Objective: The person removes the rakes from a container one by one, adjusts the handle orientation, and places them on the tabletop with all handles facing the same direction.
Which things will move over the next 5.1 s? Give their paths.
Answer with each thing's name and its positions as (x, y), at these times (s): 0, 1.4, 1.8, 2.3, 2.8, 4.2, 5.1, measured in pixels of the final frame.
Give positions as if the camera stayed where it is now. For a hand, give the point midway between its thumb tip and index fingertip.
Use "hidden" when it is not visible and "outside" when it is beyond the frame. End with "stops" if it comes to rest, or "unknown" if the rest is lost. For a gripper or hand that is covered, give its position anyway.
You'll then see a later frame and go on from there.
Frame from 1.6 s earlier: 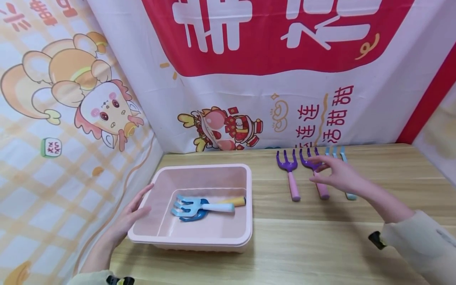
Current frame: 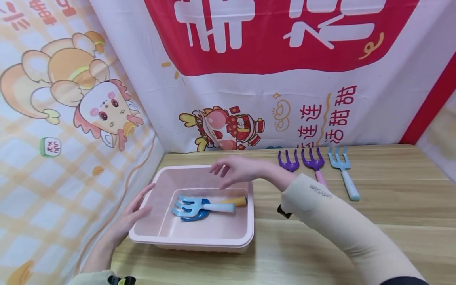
light blue rake with pale handle: (203, 207) (203, 207) (205, 205) (208, 201) (207, 200) (225, 167) (296, 141)
right hand: (211, 181) (208, 210) (213, 208) (214, 195) (213, 198) (241, 164) (312, 150)

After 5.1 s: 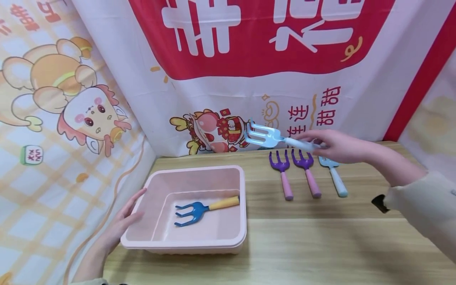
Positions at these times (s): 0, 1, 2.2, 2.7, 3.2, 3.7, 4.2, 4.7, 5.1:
light blue rake with pale handle: (284, 140) (320, 157) (359, 163) (360, 167) stops
right hand: (298, 149) (330, 169) (362, 173) (364, 177) (363, 179) (363, 178) (341, 164) (308, 164) (284, 166)

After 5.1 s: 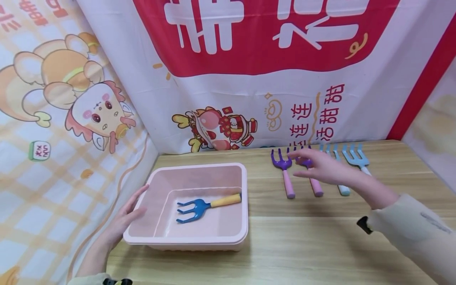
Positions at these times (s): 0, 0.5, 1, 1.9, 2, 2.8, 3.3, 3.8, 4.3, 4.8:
right hand: (287, 165) (252, 165) (221, 168) (198, 186) (198, 189) (213, 205) stops

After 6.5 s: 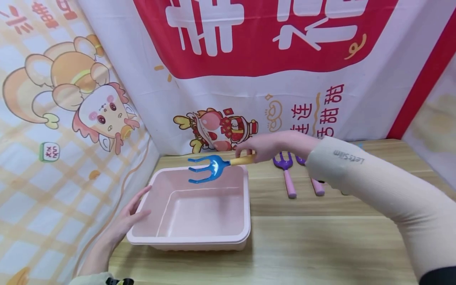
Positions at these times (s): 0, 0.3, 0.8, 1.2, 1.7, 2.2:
dark blue rake with yellow handle: (228, 163) (246, 156) (280, 152) (303, 157) (324, 163) (343, 168)
right hand: (242, 161) (259, 157) (293, 159) (317, 166) (337, 173) (354, 179)

